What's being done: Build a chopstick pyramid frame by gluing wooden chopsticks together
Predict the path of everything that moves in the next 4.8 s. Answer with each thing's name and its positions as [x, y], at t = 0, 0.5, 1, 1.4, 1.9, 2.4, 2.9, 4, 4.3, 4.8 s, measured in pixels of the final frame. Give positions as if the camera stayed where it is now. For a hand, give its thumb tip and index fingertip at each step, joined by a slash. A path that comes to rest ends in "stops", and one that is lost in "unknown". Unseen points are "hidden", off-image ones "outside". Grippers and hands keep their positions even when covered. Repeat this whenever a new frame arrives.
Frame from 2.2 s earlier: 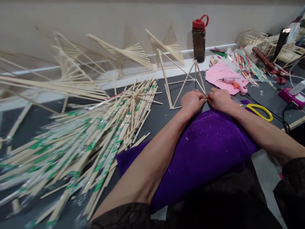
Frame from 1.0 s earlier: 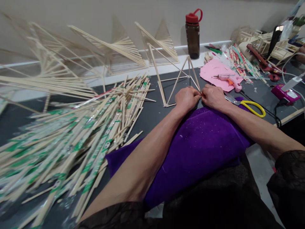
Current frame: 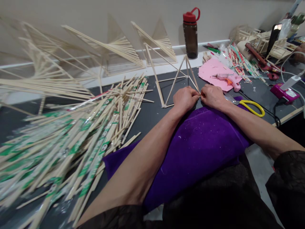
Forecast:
left hand: [196, 96]/[199, 97] [196, 97]/[199, 96] [196, 97]/[199, 97] [196, 97]/[199, 98] [196, 98]/[196, 98] [195, 97]/[195, 98] [194, 97]/[196, 98] [195, 98]/[196, 99] [193, 92]/[193, 94] [195, 97]/[195, 99]
right hand: [201, 94]/[202, 95] [202, 93]/[202, 94] [203, 95]/[203, 96] [205, 90]/[203, 93] [208, 84]/[209, 90] [205, 95]/[202, 95] [207, 92]/[207, 94] [217, 68]/[223, 77] [209, 82]/[209, 85] [202, 94]/[201, 95]

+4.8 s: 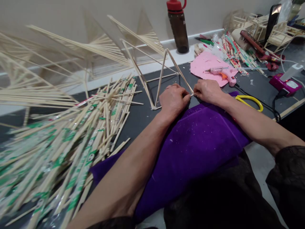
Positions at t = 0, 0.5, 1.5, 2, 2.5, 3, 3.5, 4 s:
left hand: [188, 95]/[188, 97] [189, 94]/[189, 95] [189, 93]/[190, 94] [189, 93]/[190, 94] [189, 94]/[191, 94] [186, 92]/[189, 94] [182, 93]/[182, 96] [185, 92]/[184, 94]
right hand: [196, 92]/[195, 93] [197, 90]/[195, 92] [196, 88]/[195, 93] [195, 88]/[195, 92] [197, 89]/[194, 93] [204, 79]/[201, 84] [202, 80]/[202, 85] [201, 82]/[201, 87]

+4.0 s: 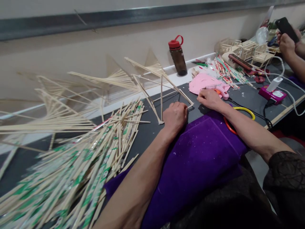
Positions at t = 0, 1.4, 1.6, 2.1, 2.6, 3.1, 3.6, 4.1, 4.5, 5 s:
wooden chopstick pyramid frame: [163, 97] [169, 98] [169, 98] stops
left hand: [186, 108]/[185, 110] [188, 110]/[187, 113] [189, 111]/[188, 115] [138, 98]/[140, 96] [150, 105]/[153, 98] unknown
right hand: [199, 99]/[199, 102] [198, 106]/[196, 107] [199, 106]/[198, 106] [196, 109]/[195, 105] [196, 109]/[196, 105] [197, 109]/[196, 105] [197, 109]/[196, 106] [198, 108]/[199, 107] stops

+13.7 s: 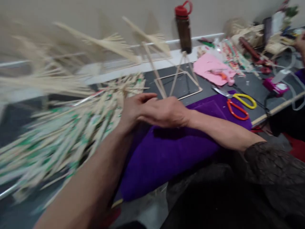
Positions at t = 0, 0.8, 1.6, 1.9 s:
left hand: [155, 100]/[156, 99] [130, 75]/[140, 82] [137, 76]/[143, 84] [139, 75]/[144, 84]
right hand: [140, 117]/[140, 115] [157, 118]/[160, 121] [153, 125]/[153, 126] [151, 125]/[152, 126]

